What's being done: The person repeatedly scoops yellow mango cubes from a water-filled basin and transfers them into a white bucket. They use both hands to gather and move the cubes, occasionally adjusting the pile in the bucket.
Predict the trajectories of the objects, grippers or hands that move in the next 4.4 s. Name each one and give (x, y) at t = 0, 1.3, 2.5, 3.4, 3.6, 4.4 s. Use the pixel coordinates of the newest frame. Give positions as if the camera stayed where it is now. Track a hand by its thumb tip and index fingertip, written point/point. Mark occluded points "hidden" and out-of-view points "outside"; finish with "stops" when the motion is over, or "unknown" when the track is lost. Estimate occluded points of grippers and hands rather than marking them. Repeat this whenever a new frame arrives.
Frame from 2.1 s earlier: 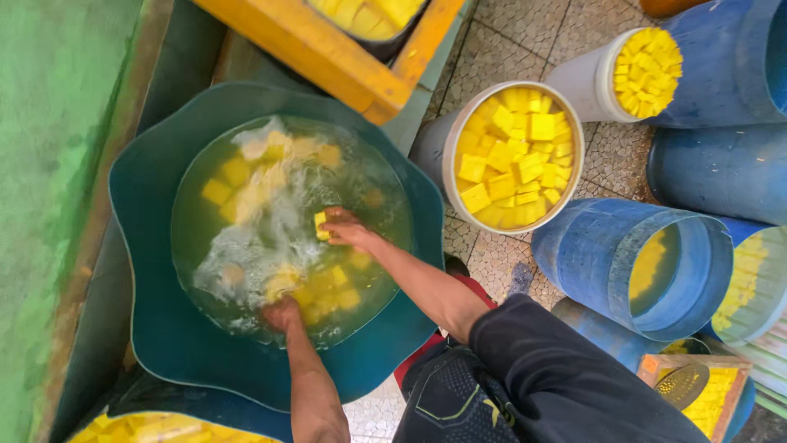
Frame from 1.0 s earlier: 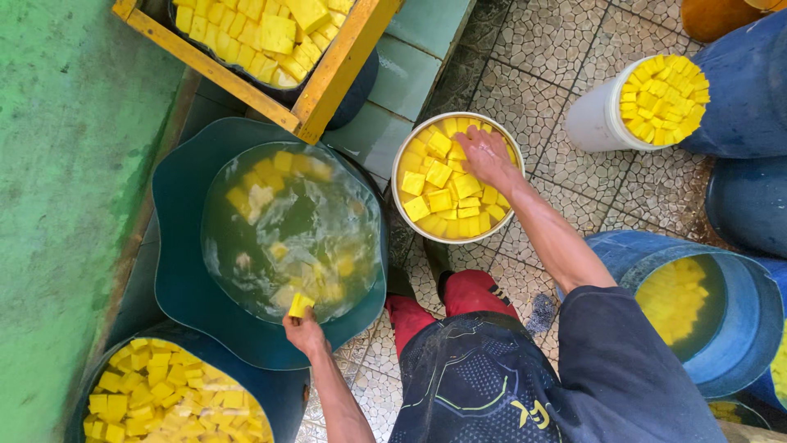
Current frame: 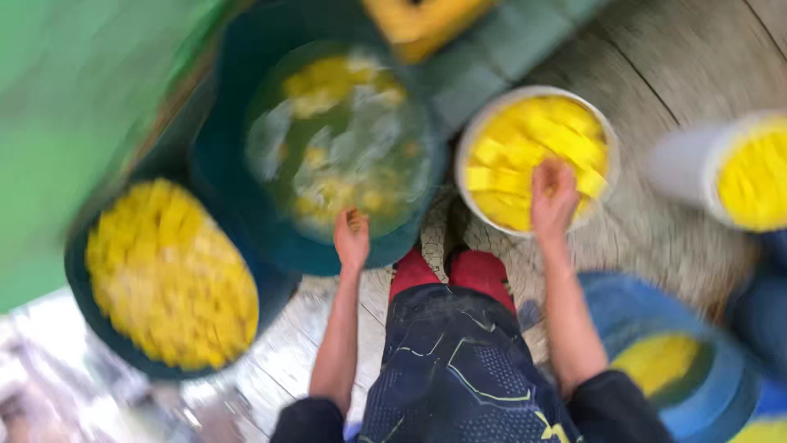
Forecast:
yellow cube: hidden (306, 113) (547, 139) hidden hidden hidden
yellow cube: hidden hidden (349, 193) (496, 15) hidden hidden
left hand: (368, 215)/(356, 206) (330, 149)/(322, 134) (353, 180)/(350, 167) (402, 201)/(400, 187) (348, 204)/(345, 196) (348, 123)/(336, 108)
right hand: (532, 170)/(535, 163) (299, 112)/(303, 101) (526, 160)/(546, 147) outside outside (397, 135)/(398, 110)

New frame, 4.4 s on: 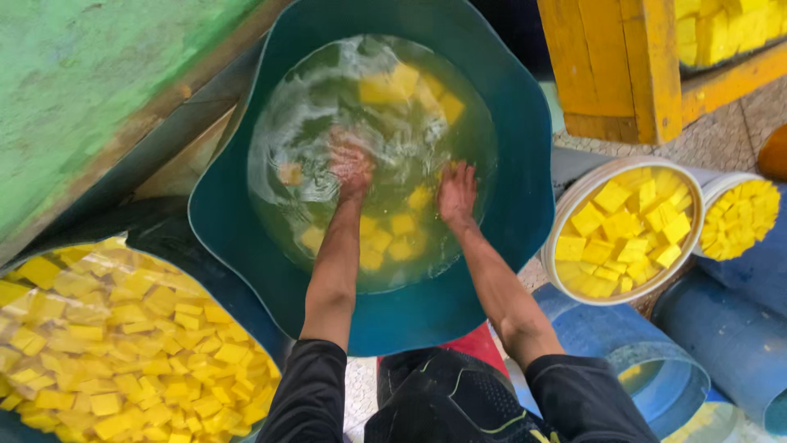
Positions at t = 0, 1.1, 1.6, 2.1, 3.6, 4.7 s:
yellow cube: hidden (488, 286) (573, 283) (568, 274) hidden hidden
yellow cube: hidden (561, 272) (583, 290) (576, 280) hidden hidden
yellow cube: hidden hidden hidden hidden (371, 221) (596, 277)
yellow cube: hidden hidden hidden hidden (414, 206) (591, 294)
left hand: (367, 142)/(352, 123) (493, 293)/(493, 270) (577, 295)/(578, 268) (571, 284)/(580, 265) (391, 215)/(366, 201) (594, 318)/(612, 284)
right hand: (438, 171)/(442, 140) (548, 283)/(577, 269) (593, 289)/(589, 272) (579, 280)/(589, 265) (393, 206)/(400, 186) (604, 296)/(604, 280)

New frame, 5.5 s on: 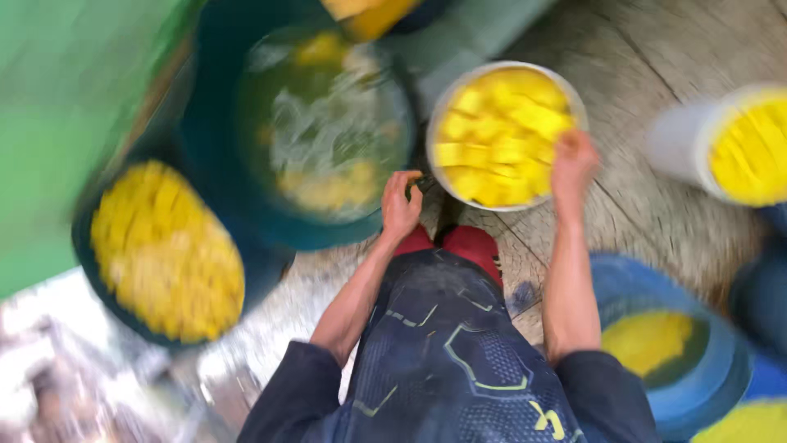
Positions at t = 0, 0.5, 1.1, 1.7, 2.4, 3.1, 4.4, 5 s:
yellow cube: hidden hidden hidden (389, 147) (542, 91) hidden hidden hidden
yellow cube: hidden hidden hidden (321, 174) (405, 191) (454, 177) hidden hidden
left hand: (415, 184)/(416, 170) (292, 169)/(266, 155) (305, 182)/(294, 177) (319, 163)/(322, 147) (409, 185)/(410, 168) (461, 178)/(458, 154) (408, 195)/(410, 175) (314, 205)/(308, 194)
right hand: (561, 135)/(560, 127) (325, 164)/(324, 138) (359, 188)/(362, 170) (380, 151)/(389, 129) (540, 92)/(553, 68) (557, 143)/(561, 141) (540, 156)/(554, 141) (538, 127)/(542, 122)

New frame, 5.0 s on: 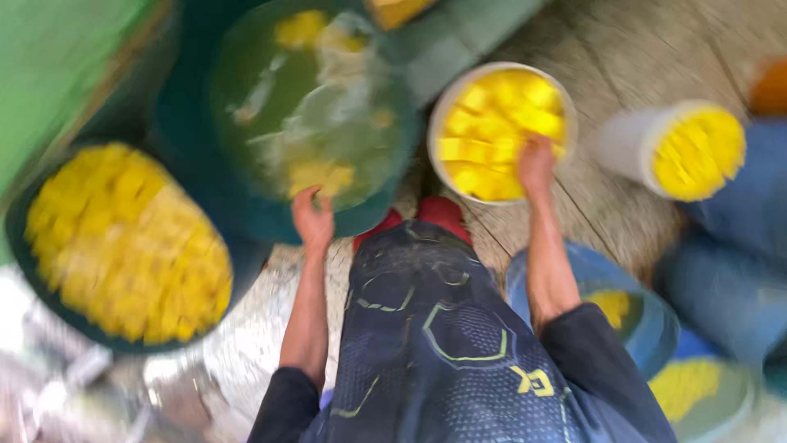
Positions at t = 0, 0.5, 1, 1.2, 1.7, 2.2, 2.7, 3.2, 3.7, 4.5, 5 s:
yellow cube: hidden hidden hidden hidden (366, 176) (503, 160) hidden hidden hidden hidden hidden
yellow cube: hidden hidden hidden hidden (459, 170) (551, 197) (533, 155) (520, 149) (525, 159) hidden hidden
left hand: (323, 195)/(317, 184) (302, 173)/(286, 158) (312, 162)/(305, 153) (320, 173)/(307, 166) (383, 174)/(379, 168) (502, 176)/(497, 140) (489, 166)/(504, 137) (502, 130)/(510, 114) (474, 140)/(463, 120) (464, 161)/(462, 140) (511, 112)/(526, 82)
right hand: (531, 133)/(533, 130) (339, 159)/(340, 140) (329, 180)/(340, 158) (327, 194)/(342, 191) (472, 170)/(471, 158) (553, 197)/(556, 187) (534, 152)/(545, 134) (514, 149)/(526, 135) (517, 159)/(523, 150) (492, 177)/(491, 170) (560, 111)/(567, 101)

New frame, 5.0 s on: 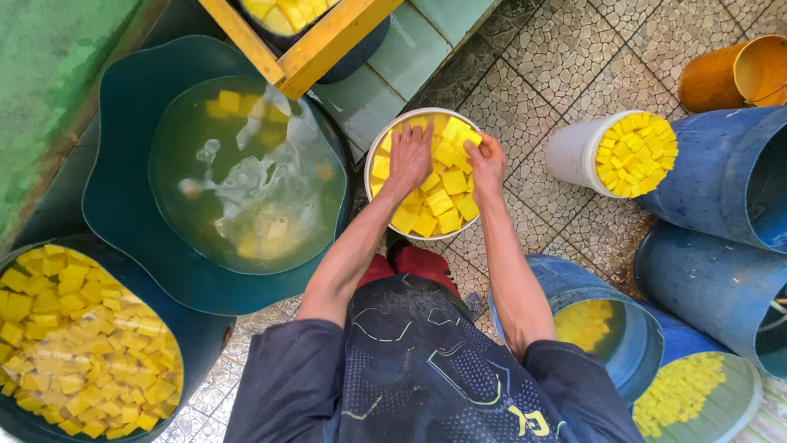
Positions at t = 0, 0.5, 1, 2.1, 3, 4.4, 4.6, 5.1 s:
yellow cube: (469, 140) (441, 119) (430, 121) hidden hidden hidden hidden hidden
yellow cube: hidden hidden hidden hidden (256, 203) (383, 228) (391, 221) (408, 225)
yellow cube: hidden hidden hidden hidden (277, 196) (450, 225) (443, 223) (445, 229)
left hand: (424, 147)/(431, 118) (420, 155)/(422, 136) (422, 153)/(422, 144) (230, 107)/(212, 78) (258, 185)/(259, 182) (389, 226)/(384, 214) (395, 223)/(390, 210) (411, 225)/(409, 210)
right hand: (466, 139)/(472, 128) (437, 117)/(443, 98) (432, 125)/(432, 109) (273, 117)/(261, 76) (267, 195)/(271, 181) (458, 218)/(448, 214) (442, 221)/(439, 212) (443, 222)/(437, 214)

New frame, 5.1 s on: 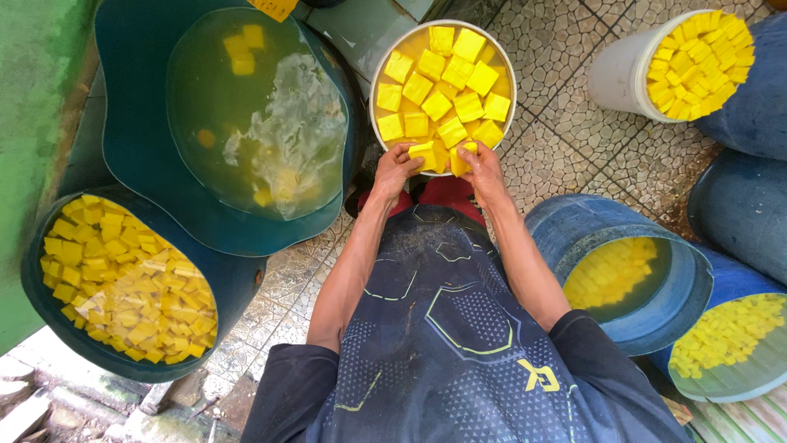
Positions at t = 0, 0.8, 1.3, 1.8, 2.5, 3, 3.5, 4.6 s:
yellow cube: (464, 159) (449, 144) outside hidden hidden hidden hidden hidden
yellow cube: hidden hidden hidden hidden hidden hidden (297, 160) (365, 150)
yellow cube: hidden hidden hidden hidden hidden hidden (320, 197) (314, 166)
left hand: (425, 156)/(423, 140) (408, 127)/(421, 125) (344, 112)/(352, 89) (254, 202)/(256, 194) (299, 188)/(287, 180) (305, 180)/(302, 178) (343, 170)/(336, 148) (318, 161)/(320, 145)
right hand: (460, 151)/(455, 143) (436, 149)/(442, 125) outside outside (262, 161)/(255, 148) (301, 157)/(305, 152) (273, 151)/(277, 142) (373, 147)/(365, 130)

